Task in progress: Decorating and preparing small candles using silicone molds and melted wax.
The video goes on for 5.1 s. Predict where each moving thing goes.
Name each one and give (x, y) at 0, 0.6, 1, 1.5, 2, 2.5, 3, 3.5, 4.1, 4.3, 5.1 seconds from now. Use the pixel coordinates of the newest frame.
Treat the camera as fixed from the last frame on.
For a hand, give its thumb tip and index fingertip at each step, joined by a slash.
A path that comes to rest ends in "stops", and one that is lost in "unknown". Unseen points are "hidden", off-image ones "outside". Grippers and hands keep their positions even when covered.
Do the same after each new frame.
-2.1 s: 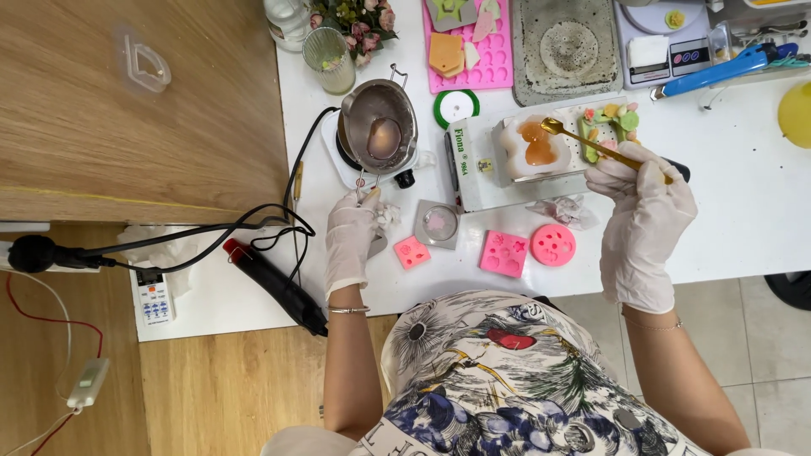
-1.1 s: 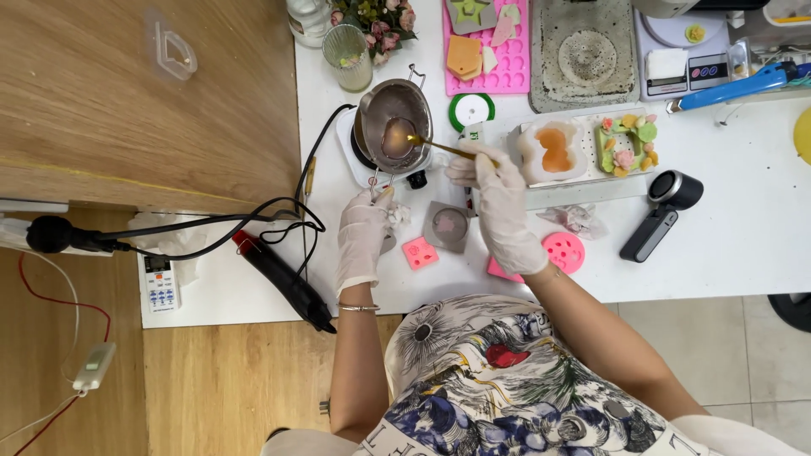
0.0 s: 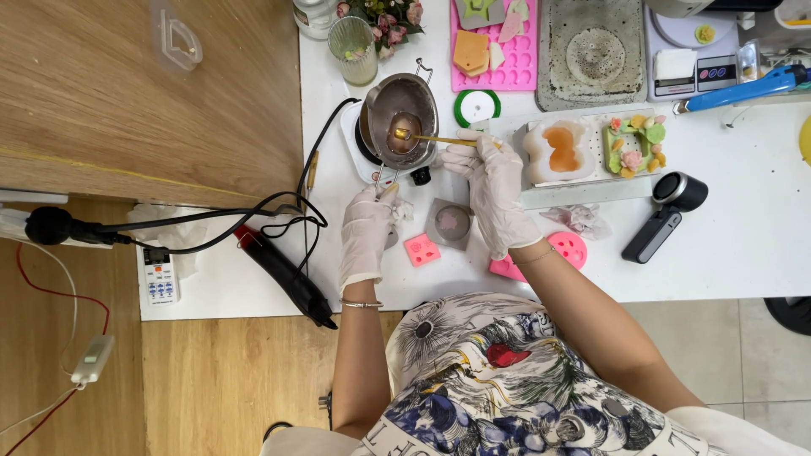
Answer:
long gold spoon: (446, 141) (537, 132) (619, 156) (624, 163) (569, 161) (442, 142) (438, 144) (449, 135) (542, 135) (591, 145) (597, 163)
right hand: (487, 134)/(462, 135) (600, 140)/(570, 128) (670, 167)/(645, 154) (657, 194)/(644, 174) (600, 187)/(587, 164) (465, 141)/(450, 137) (472, 138)/(452, 139) (490, 130)/(464, 129) (602, 146)/(571, 133) (646, 160)/(617, 145) (621, 198)/(616, 172)

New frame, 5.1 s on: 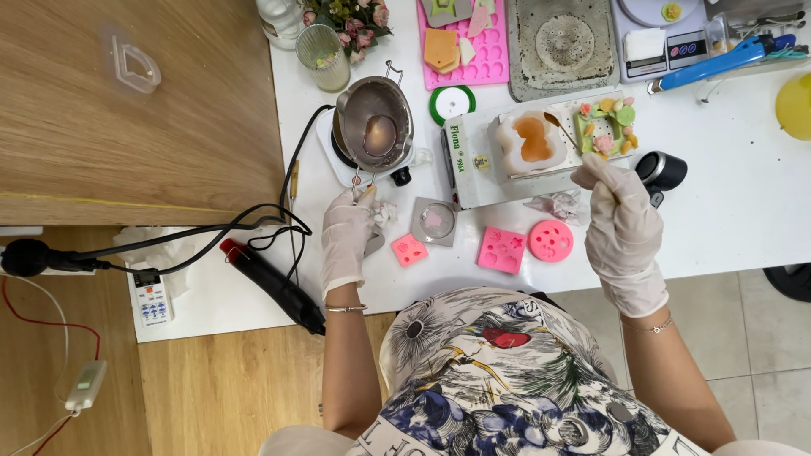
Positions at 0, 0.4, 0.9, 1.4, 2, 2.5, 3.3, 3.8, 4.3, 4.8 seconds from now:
long gold spoon: (574, 147) (483, 148) (422, 141) (422, 140) (475, 126) (589, 141) (579, 144) (438, 139) (422, 142) (418, 142)
right hand: (601, 181)/(593, 155) (516, 161)/(498, 145) (446, 133)/(428, 134) (460, 130)/(438, 134) (530, 125)/(500, 121) (640, 147)/(611, 134) (608, 182)/(599, 162) (470, 145)/(453, 134) (448, 135)/(433, 134) (455, 132)/(433, 136)

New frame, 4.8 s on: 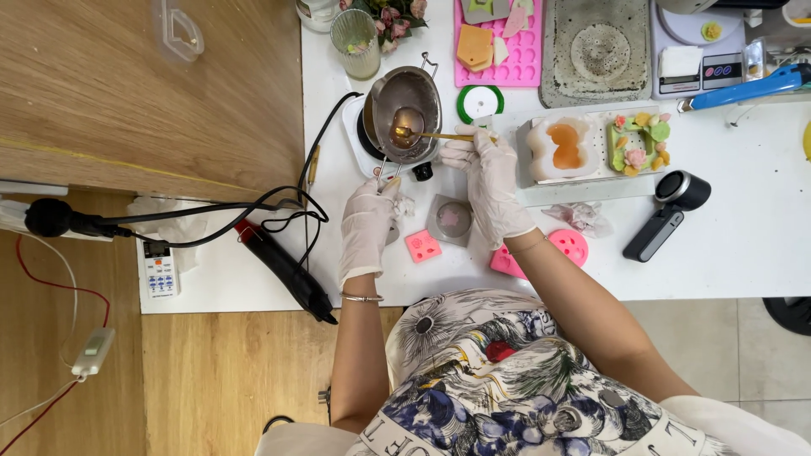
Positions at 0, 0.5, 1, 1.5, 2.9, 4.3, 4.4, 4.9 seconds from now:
long gold spoon: (445, 136) (475, 124) (619, 150) (623, 162) (441, 141) (621, 159) (621, 159) (607, 149)
left hand: (397, 183)/(396, 192) (394, 186)/(394, 190) (385, 195)/(394, 187) (395, 184)/(397, 196) stops
right hand: (483, 129)/(460, 131) (526, 126)/(499, 119) (674, 164)/(644, 149) (658, 186)/(643, 170) (476, 130)/(455, 134) (670, 168)/(644, 156) (669, 168)/(643, 158) (632, 194)/(624, 172)

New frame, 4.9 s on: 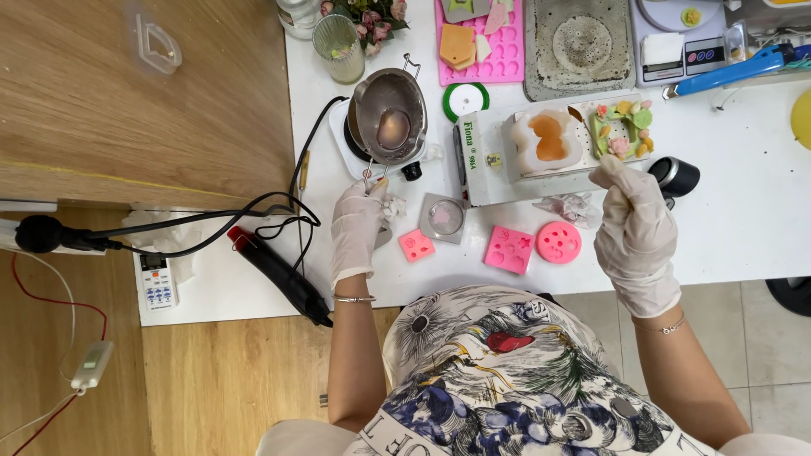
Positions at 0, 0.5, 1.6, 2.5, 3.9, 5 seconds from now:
long gold spoon: (593, 137) (438, 134) (445, 120) (612, 149) (432, 139) (489, 119)
right hand: (620, 180)/(611, 159) (468, 130)/(451, 128) (492, 115)/(466, 114) (660, 155)/(633, 148) (459, 133)/(444, 133) (548, 119)/(521, 114)

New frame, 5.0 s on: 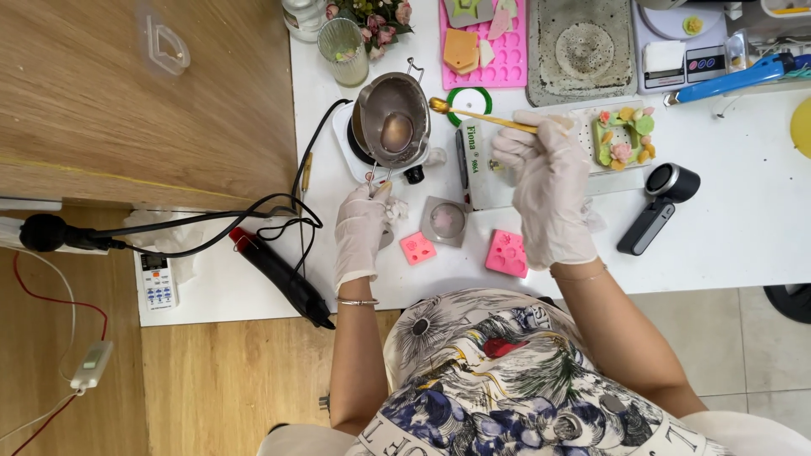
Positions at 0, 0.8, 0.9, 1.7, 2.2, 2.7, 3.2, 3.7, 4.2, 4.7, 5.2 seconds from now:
long gold spoon: (492, 120) (619, 149) (620, 148) (564, 142) (434, 142) (430, 144) (470, 124) (607, 138) (623, 153) (615, 154) (490, 154)
right hand: (551, 122)/(524, 116) (670, 158)/(646, 147) (669, 158)/(647, 149) (611, 161)/(592, 144) (463, 135)/(446, 135) (468, 135)/(448, 139) (521, 122)/(492, 120) (662, 149)/(634, 139) (673, 170)/(652, 157) (645, 183)/(634, 168) (522, 166)/(510, 151)

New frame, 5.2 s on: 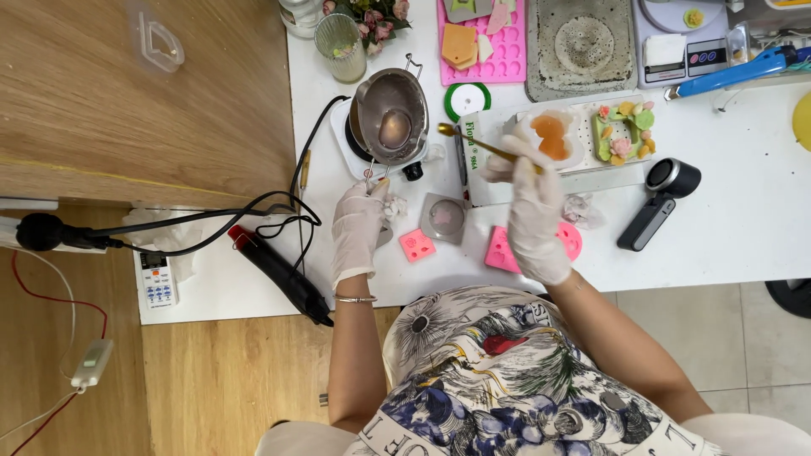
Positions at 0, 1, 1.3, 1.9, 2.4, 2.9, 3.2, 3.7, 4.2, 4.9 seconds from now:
long gold spoon: (490, 148) (442, 132) (475, 124) (624, 142) (625, 144) (587, 141) (444, 137) (433, 140) (457, 125) (615, 141)
right hand: (523, 160)/(510, 146) (481, 126)/(460, 127) (528, 121)/(501, 117) (680, 150)/(651, 137) (670, 158)/(648, 150) (615, 170)/(602, 151) (475, 139)/(459, 131) (469, 131)/(451, 134) (506, 122)/(480, 121) (665, 152)/(641, 138)

